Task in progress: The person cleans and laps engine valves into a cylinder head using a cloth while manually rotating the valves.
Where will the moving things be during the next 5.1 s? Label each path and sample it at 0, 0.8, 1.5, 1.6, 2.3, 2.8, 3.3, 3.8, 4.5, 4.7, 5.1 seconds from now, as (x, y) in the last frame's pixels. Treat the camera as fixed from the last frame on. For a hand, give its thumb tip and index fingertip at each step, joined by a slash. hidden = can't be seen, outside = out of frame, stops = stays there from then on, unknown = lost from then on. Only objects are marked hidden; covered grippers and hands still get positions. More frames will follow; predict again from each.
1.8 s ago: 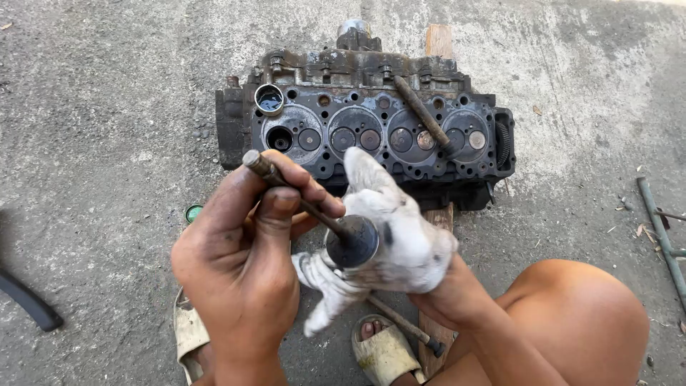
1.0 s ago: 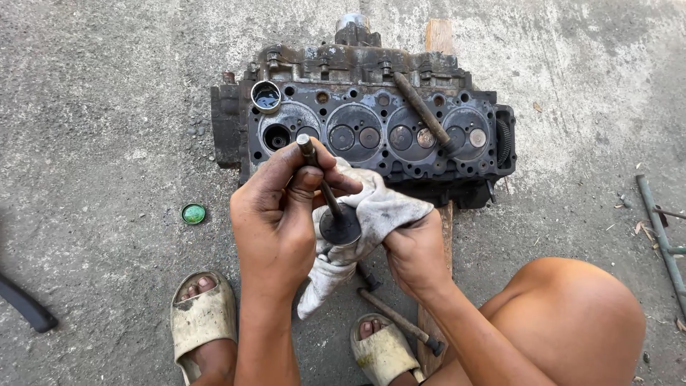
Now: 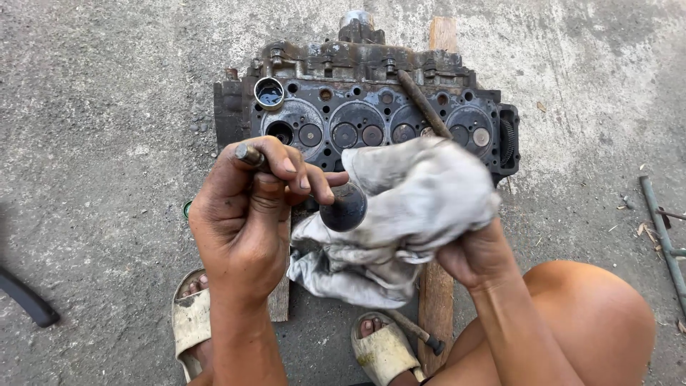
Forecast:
metal engine valve: (302, 186) (319, 192) (310, 197) (309, 187) (319, 198) (339, 217) (306, 221) (324, 230) (348, 248) (335, 263) (305, 269)
stained white cloth: (391, 220) (378, 233) (375, 244) (377, 244) (385, 238) (392, 224) (402, 221) (381, 251) (391, 248) (388, 248) (397, 230)
left hand: (278, 173)/(287, 171) (304, 171)/(313, 178) (295, 175)/(293, 185) (285, 166)/(298, 163) (283, 171)/(310, 186) (304, 201)/(329, 220) (259, 206)/(288, 228) (296, 212)/(330, 233) (315, 220)/(341, 253) (308, 259)/(299, 276) (275, 281)/(267, 304)
right hand: (446, 186)/(414, 162) (384, 232)/(380, 202) (384, 240)/(384, 216) (381, 242)/(381, 217) (389, 234)/(388, 203) (390, 219)/(392, 203) (391, 218)/(390, 199) (404, 224)/(402, 209) (407, 236)/(402, 218) (407, 237)/(401, 219) (384, 246)/(375, 218)

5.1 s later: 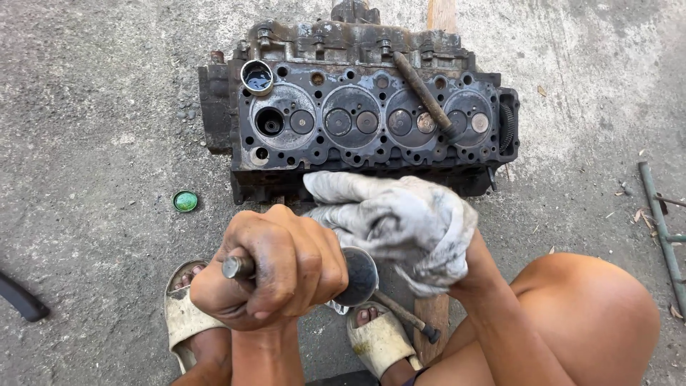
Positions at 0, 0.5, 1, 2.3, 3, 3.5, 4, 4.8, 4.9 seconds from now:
metal engine valve: (298, 271) (335, 217) (344, 231) (194, 231) (200, 225) (214, 224) (220, 224) (203, 225) (201, 225)
stained white cloth: (394, 225) (379, 264) (398, 241) (329, 243) (326, 224) (319, 234) (315, 228) (325, 224) (323, 226)
left hand: (265, 285)/(257, 308) (315, 182)/(350, 200) (306, 196)/(329, 235) (160, 205)/(196, 224) (175, 198)/(219, 225) (190, 198)/(229, 219) (196, 196)/(231, 220) (175, 200)/(210, 221) (171, 201)/(208, 221)
right hand: (382, 242)/(373, 213) (384, 257)/(373, 222) (393, 243)/(386, 212) (352, 196)/(353, 193) (306, 144)/(291, 120) (283, 160)/(281, 160) (288, 151)/(279, 150) (337, 146)/(337, 133) (316, 145)/(314, 128)

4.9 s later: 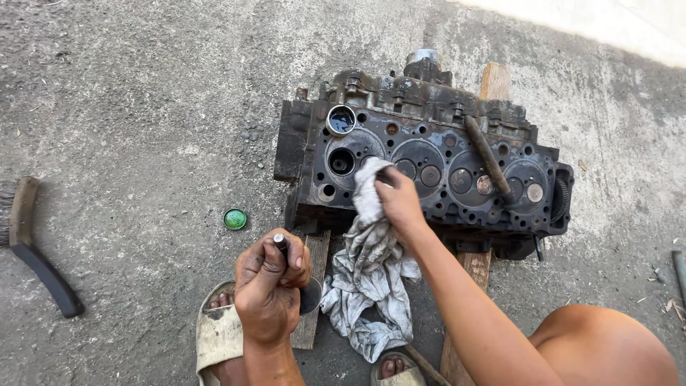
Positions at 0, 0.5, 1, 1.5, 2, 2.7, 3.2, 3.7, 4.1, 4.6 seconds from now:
stained white cloth: (370, 266) (356, 250) (364, 260) (369, 267) (375, 254) (359, 262) (362, 265) (366, 270) stops
right hand: (374, 184)/(371, 167) (349, 144)/(337, 141) (341, 167)/(352, 169) (345, 180)/(352, 183) (401, 157)/(396, 168) (336, 180)/(337, 153) (344, 183)/(343, 158) (352, 187)/(343, 182) (348, 191)/(333, 169) (352, 177)/(354, 146)

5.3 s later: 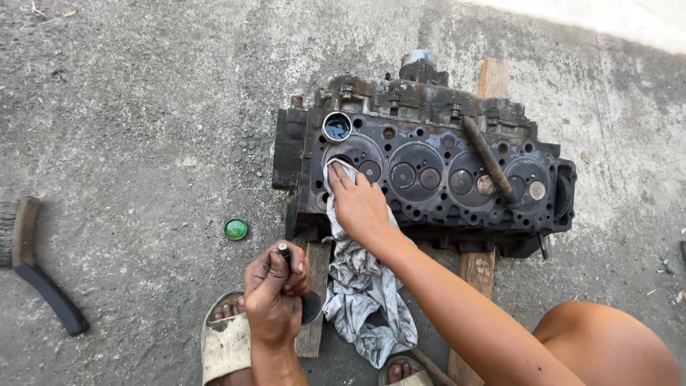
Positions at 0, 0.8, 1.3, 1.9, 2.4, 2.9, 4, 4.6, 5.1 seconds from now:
metal engine valve: (295, 279) (300, 282) (304, 282) (304, 273) (322, 278) (322, 274) (317, 273) stops
stained white cloth: (364, 281) (359, 302) (373, 303) stops
small round tin of lapping paste: (337, 127) (337, 127) (337, 127) (385, 160) (423, 208) (417, 200) (410, 197) stops
left hand: (277, 252)/(300, 269) (288, 249)/(309, 265) (297, 248)/(318, 266) (294, 240)/(314, 258) (312, 244)/(331, 263) (314, 242)/(332, 261) (308, 243)/(325, 260) stops
right hand: (338, 195)/(333, 166) (395, 304)/(380, 290) (350, 163)/(360, 117) (383, 181)/(388, 149) (411, 223)/(420, 195) (422, 209)/(420, 204) (419, 204)/(426, 202) (417, 199)/(428, 199) (429, 190)/(437, 188)

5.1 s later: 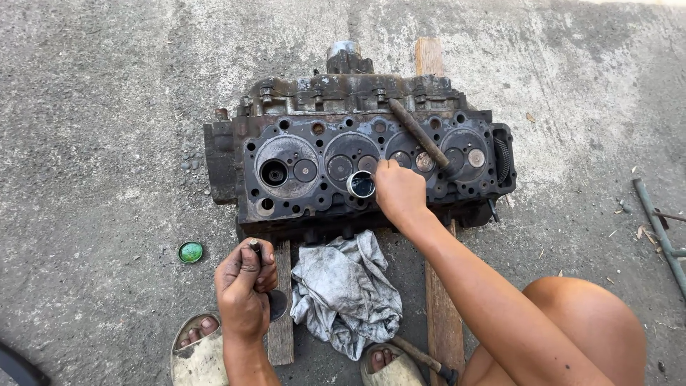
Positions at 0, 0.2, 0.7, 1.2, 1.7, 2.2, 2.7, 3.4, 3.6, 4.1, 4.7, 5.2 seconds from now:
metal engine valve: (264, 277) (265, 275) (269, 255) (293, 227) (301, 225) (300, 199) (300, 201) (294, 201) (292, 201) (291, 203) (283, 203) (282, 204)
thin applicator stick: hidden hidden (368, 184) (373, 190) (375, 183) (354, 229) (338, 234) (343, 227) (344, 225) (343, 218) (347, 225) (338, 237)
left hand: (250, 247)/(271, 259) (250, 245)/(271, 259) (245, 238)/(266, 245) (293, 222)/(281, 210) (298, 211)/(286, 201) (299, 175)/(288, 164) (296, 174)/(283, 165) (284, 172)/(273, 163) (281, 173)/(272, 164) (278, 174)/(271, 165) (261, 177)/(259, 166) (257, 177)/(254, 166)
right hand: (380, 176)/(387, 173) (371, 179)/(383, 177) (376, 184)/(383, 186) (379, 194)/(381, 194) (379, 186)/(380, 182) (370, 231)/(367, 229) (353, 234)/(350, 232) (358, 228)/(354, 224) (359, 227)/(355, 223) (359, 222)/(355, 219) (363, 227)/(359, 223) (351, 236)/(348, 234)

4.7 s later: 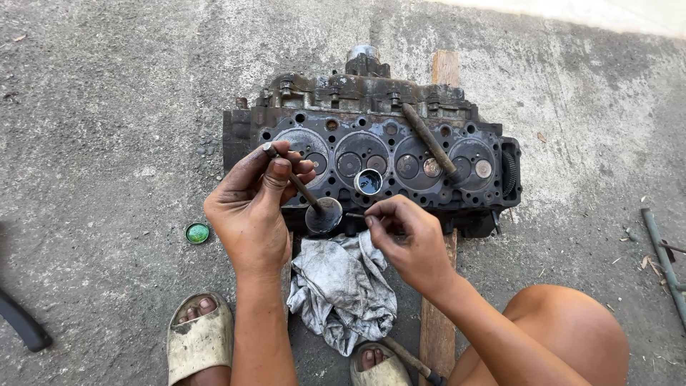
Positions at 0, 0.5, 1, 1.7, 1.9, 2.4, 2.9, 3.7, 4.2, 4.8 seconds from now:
metal engine valve: (299, 186) (298, 186) (297, 188) (296, 187) (294, 187) (294, 185) (293, 185) (286, 190) (290, 199) (291, 199)
thin applicator stick: (356, 216) (347, 225) (351, 210) (349, 214) (348, 217) (345, 218) (343, 222) (366, 187) (376, 173) (386, 170)
left hand: (281, 158)/(279, 149) (278, 158)/(275, 148) (277, 160)/(274, 150) (279, 153)/(264, 151) (277, 154)/(262, 153) (278, 151)/(260, 152) (277, 151)/(257, 155) (271, 158)/(254, 161) (270, 172)/(263, 169) (268, 174)/(267, 166)
right hand: (371, 218)/(368, 215) (360, 226)/(357, 223) (367, 215)/(364, 213) (364, 220)/(361, 218) (362, 222)/(359, 219) (357, 222)/(354, 219) (354, 224)/(350, 221) (382, 198)/(381, 195) (386, 178)/(382, 174) (393, 176)/(390, 168)

